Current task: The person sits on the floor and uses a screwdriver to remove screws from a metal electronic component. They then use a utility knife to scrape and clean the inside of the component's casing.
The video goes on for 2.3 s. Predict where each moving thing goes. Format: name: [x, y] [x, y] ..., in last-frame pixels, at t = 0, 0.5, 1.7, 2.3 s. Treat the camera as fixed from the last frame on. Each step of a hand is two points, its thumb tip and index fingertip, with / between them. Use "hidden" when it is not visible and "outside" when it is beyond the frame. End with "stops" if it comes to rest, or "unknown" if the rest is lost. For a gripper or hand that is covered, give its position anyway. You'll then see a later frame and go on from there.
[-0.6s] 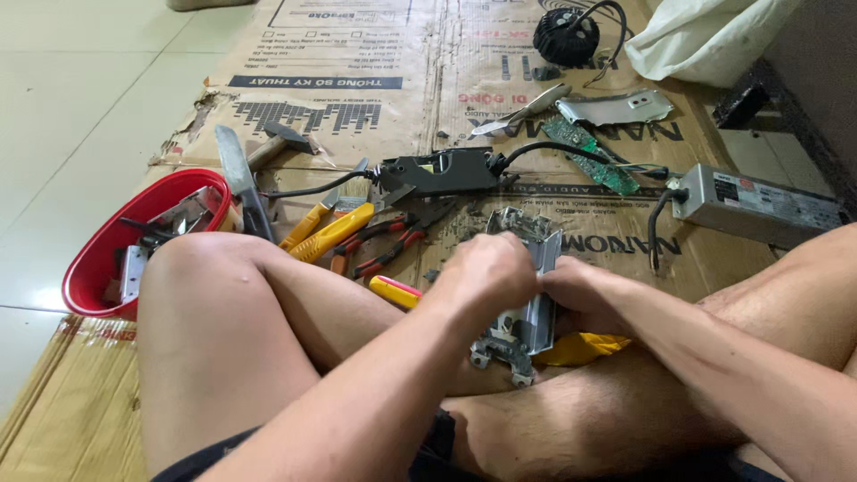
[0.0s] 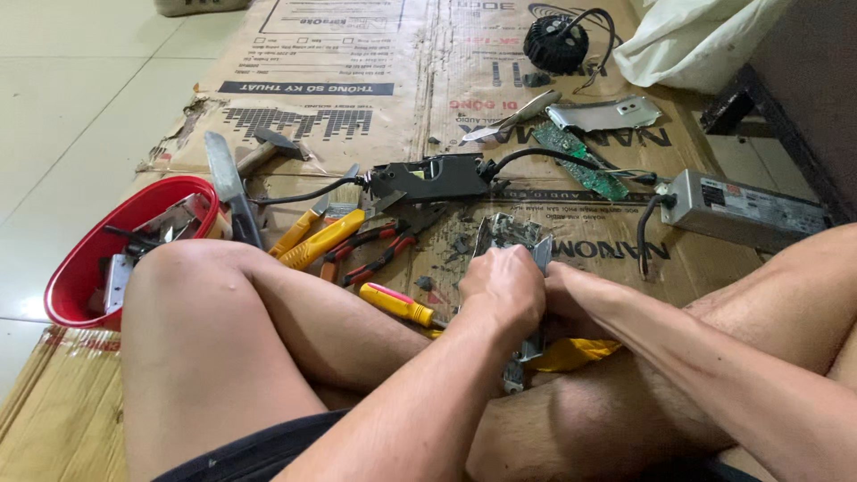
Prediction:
right hand: [514, 298]/[522, 300] [510, 298]/[517, 318] [533, 285]/[535, 298] [496, 302]/[499, 305]

